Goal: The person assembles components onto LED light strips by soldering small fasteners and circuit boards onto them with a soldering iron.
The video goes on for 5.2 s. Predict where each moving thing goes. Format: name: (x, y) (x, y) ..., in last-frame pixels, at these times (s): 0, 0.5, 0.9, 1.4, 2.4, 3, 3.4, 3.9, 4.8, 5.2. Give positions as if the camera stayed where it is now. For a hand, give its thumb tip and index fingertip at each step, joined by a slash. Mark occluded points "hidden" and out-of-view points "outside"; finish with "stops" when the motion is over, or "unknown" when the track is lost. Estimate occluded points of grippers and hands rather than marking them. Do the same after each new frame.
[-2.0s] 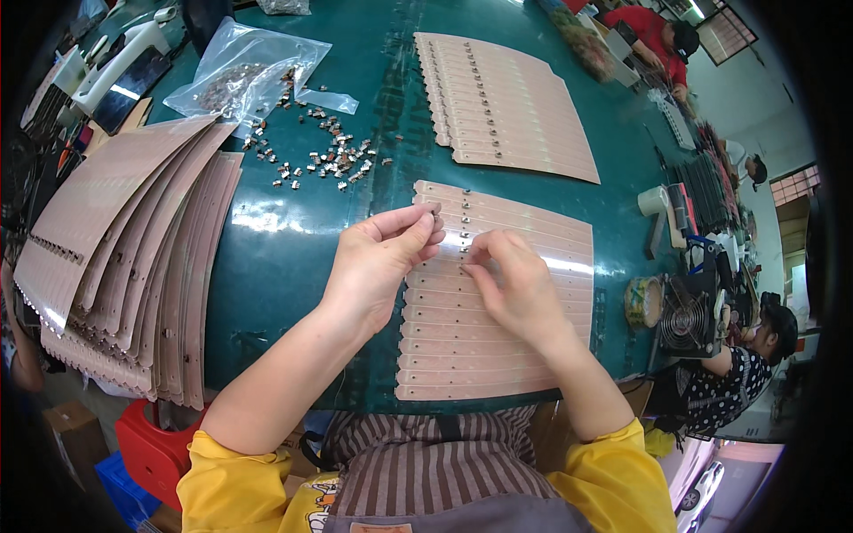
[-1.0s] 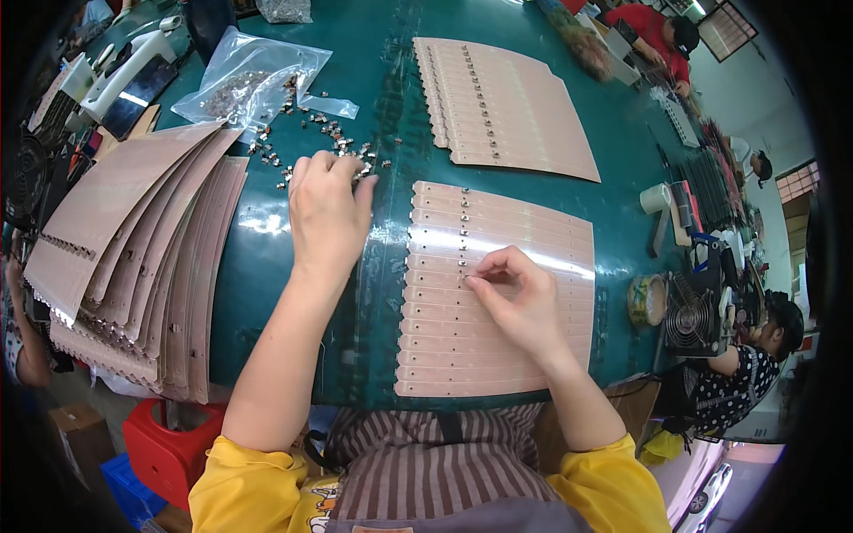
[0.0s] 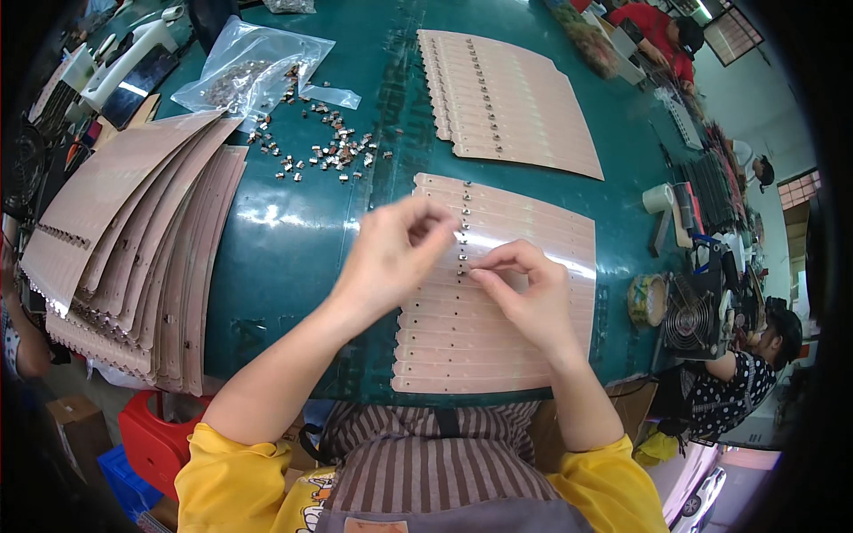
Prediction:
small metal connector: (453, 219) (495, 251) (461, 287) stops
small metal connector: hidden hidden hidden (422, 193) (478, 287) (461, 303) stops
small metal connector: hidden hidden hidden hidden hidden hidden (395, 182) (491, 294) (463, 315) (458, 321)
left hand: (450, 222)/(448, 219) (451, 231)/(448, 224) (358, 173)/(351, 168) (414, 197)/(409, 185) (428, 221)/(433, 200) (350, 176)/(346, 169) (389, 183)/(384, 179) (488, 292)/(488, 265) (375, 170)/(367, 163) (385, 164)/(381, 155)
right hand: (481, 278)/(488, 265) (499, 261)/(514, 248) (475, 286)/(485, 271) (475, 291)/(484, 282) (484, 290)/(494, 277) (472, 303)/(479, 297) (473, 309)/(479, 301) (490, 304)/(507, 278) (474, 317)/(477, 310) (472, 323)/(473, 317)

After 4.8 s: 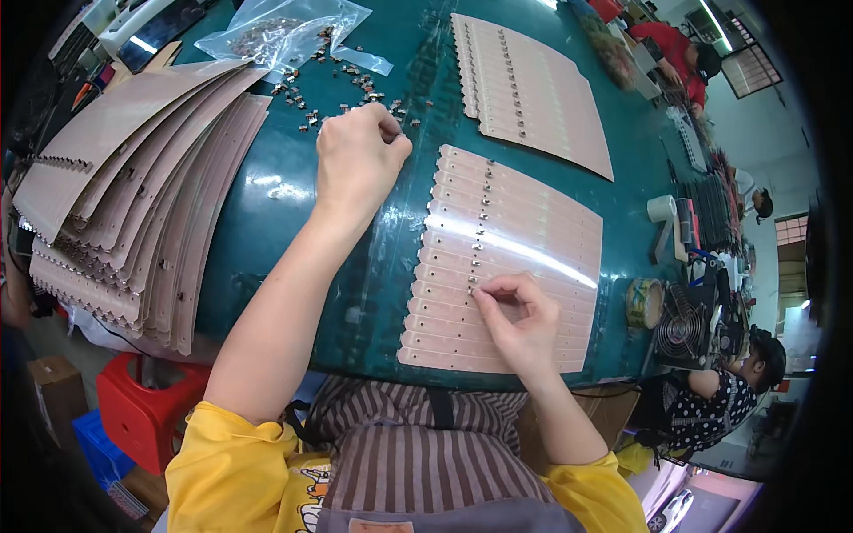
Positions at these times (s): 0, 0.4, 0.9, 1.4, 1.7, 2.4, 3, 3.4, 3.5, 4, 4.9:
small metal connector: hidden (419, 124) (518, 236) (520, 254) (483, 296) (468, 306) stops
small metal connector: hidden hidden hidden hidden hidden hidden hidden (480, 291) (485, 317) (470, 324) (464, 324)
left hand: (399, 137)/(391, 129) (412, 131)/(408, 122) (509, 238)/(507, 231) (502, 251)/(501, 245) (378, 128)/(366, 120) (366, 124)/(359, 122) (381, 120)/(371, 117) (469, 293)/(468, 283) (474, 315)/(473, 305) (374, 144)/(361, 125) (390, 203)/(385, 190)
right hand: (482, 295)/(486, 288) (479, 300)/(482, 294) (504, 281)/(516, 264) (518, 269)/(528, 254) (493, 300)/(495, 290) (480, 310)/(487, 295) (479, 312)/(487, 304) (491, 316)/(509, 299) (492, 319)/(515, 298) (478, 325)/(491, 310) (475, 324)/(482, 319)

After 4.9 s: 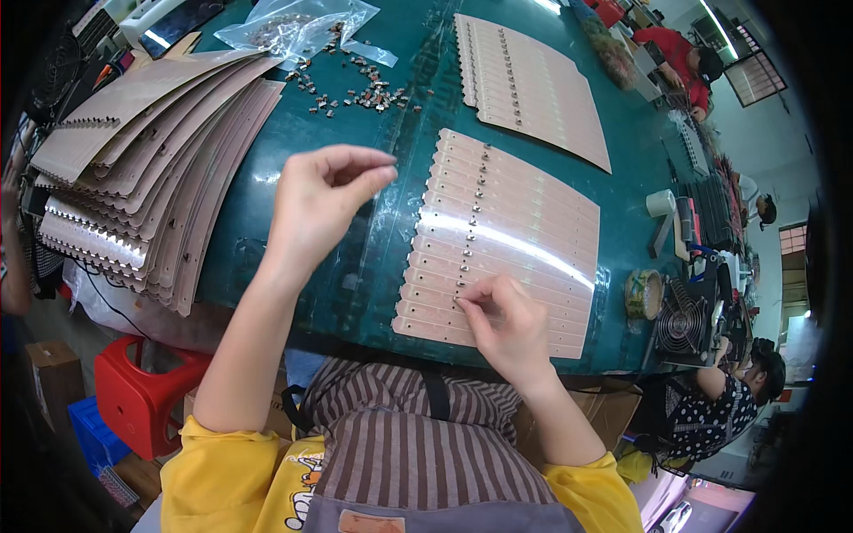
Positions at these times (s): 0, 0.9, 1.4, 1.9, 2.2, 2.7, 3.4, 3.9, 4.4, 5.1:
LED strip circuit panel: (504, 245) (504, 245) (504, 245) (504, 245) (504, 245) (504, 245) (504, 245) (504, 245) (506, 248) (524, 273)
small metal connector: (395, 165) (474, 335) (459, 309) (454, 311) (457, 314) (454, 312) (454, 312) (454, 312) (454, 312) hidden
small metal connector: hidden hidden hidden hidden hidden (452, 343) (454, 325) (449, 327) (447, 326) hidden
left hand: (388, 176)/(384, 166) (460, 331)/(461, 321) (336, 106)/(328, 100) (324, 113)/(326, 97) (393, 214)/(390, 189) (439, 352)/(436, 331) (413, 338)/(395, 287) (410, 336)/(396, 288) (400, 320)/(386, 267) (361, 267)/(361, 265)
right hand: (471, 302)/(477, 295) (478, 335)/(493, 313) (468, 310)/(477, 304) (463, 316)/(471, 312) (469, 319)/(474, 315) (466, 351)/(477, 333) (463, 328)/(474, 321) (461, 331)/(468, 330) (487, 343)/(499, 330) (611, 311)/(621, 306)

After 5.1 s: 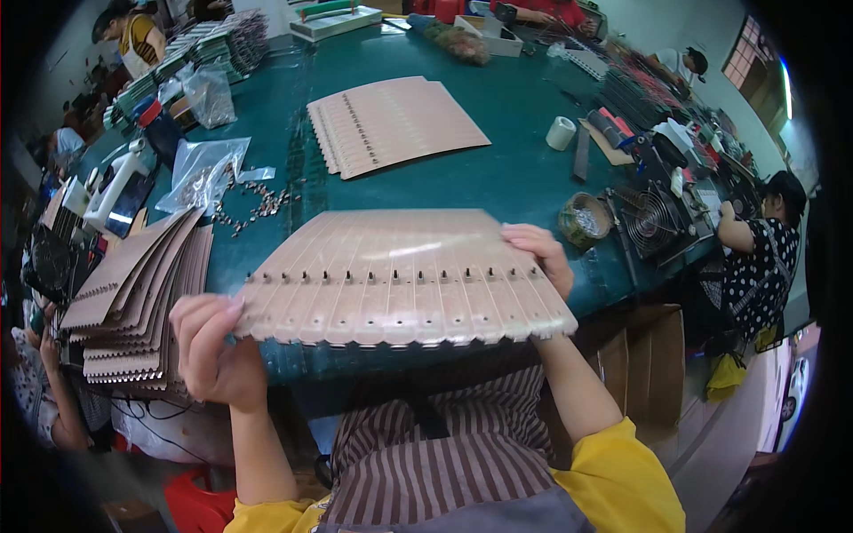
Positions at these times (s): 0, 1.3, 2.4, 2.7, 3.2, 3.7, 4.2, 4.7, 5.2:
LED strip circuit panel: (407, 270) (406, 275) (286, 247) (340, 269) (367, 284) (398, 257) (411, 241) stops
soldering iron: (626, 253) (626, 253) (621, 248) (617, 235) (641, 259) (621, 271) (587, 252) (464, 251) (442, 231)
left hand: (250, 310)/(233, 303) (277, 328)/(239, 328) (196, 325)/(204, 335) (255, 342)/(262, 346) (324, 361)/(326, 360) (395, 335)/(402, 334) (435, 341)/(450, 348) (477, 346)/(444, 382) (445, 348)/(424, 361)
right hand: (512, 256)/(516, 246) (524, 261)/(525, 238) (633, 261)/(609, 242) (624, 252)/(606, 238) (654, 264)/(643, 252) (635, 273)/(622, 258) (609, 266)/(586, 248) (448, 324)/(456, 300) (428, 303)/(438, 278)

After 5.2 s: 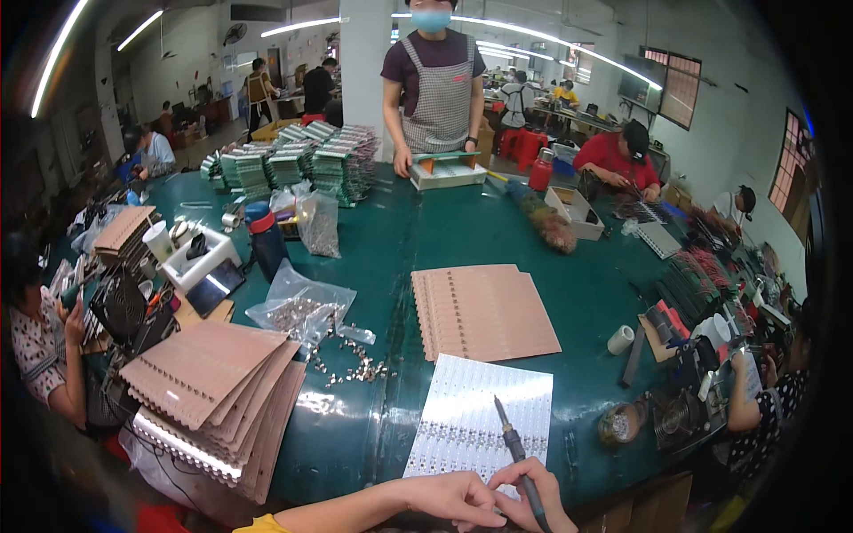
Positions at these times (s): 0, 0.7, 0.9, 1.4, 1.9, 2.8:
soldering iron: (516, 450) (651, 379) (637, 362) (628, 375) (643, 373) (687, 296)
thin solder wire: hidden (567, 445) (412, 515) (464, 513) (528, 469) (588, 423)
left hand: (495, 524)/(477, 529) (374, 525)/(378, 529) outside (381, 515)/(391, 509) (394, 489)/(400, 478) outside/(259, 532)
right hand: (490, 492)/(503, 478) (609, 413)/(626, 417) (596, 398)/(615, 404) (621, 400)/(627, 395) (649, 401)/(651, 383) (705, 320)/(699, 309)

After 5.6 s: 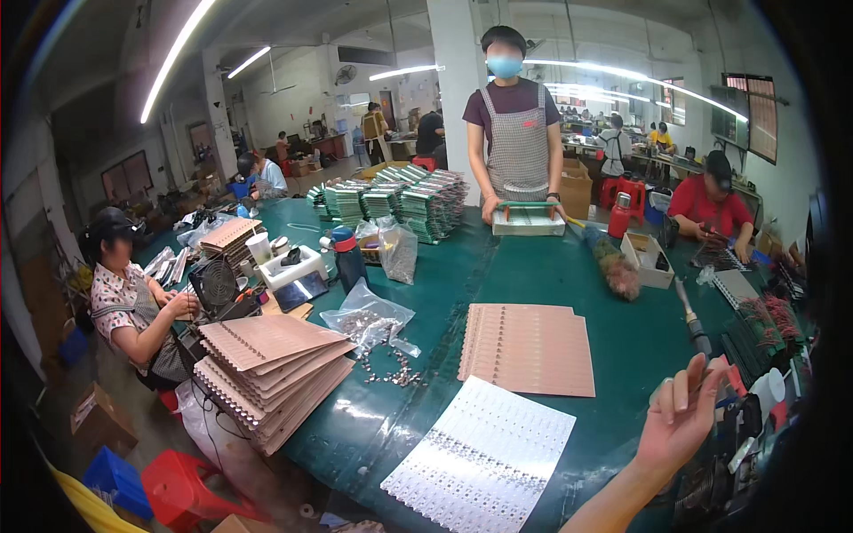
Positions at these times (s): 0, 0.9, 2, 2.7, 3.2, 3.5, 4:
soldering iron: (698, 336) (714, 353) (506, 461) (497, 459) (489, 460) (484, 465) (484, 472)
thin solder wire: (573, 485) (442, 500) hidden hidden hidden hidden hidden
right hand: (725, 370)/(712, 371) (745, 398)/(732, 400) (481, 485)/(482, 492) (445, 489)/(475, 481) (442, 496)/(472, 487) (436, 504)/(466, 496) (439, 509)/(467, 503)

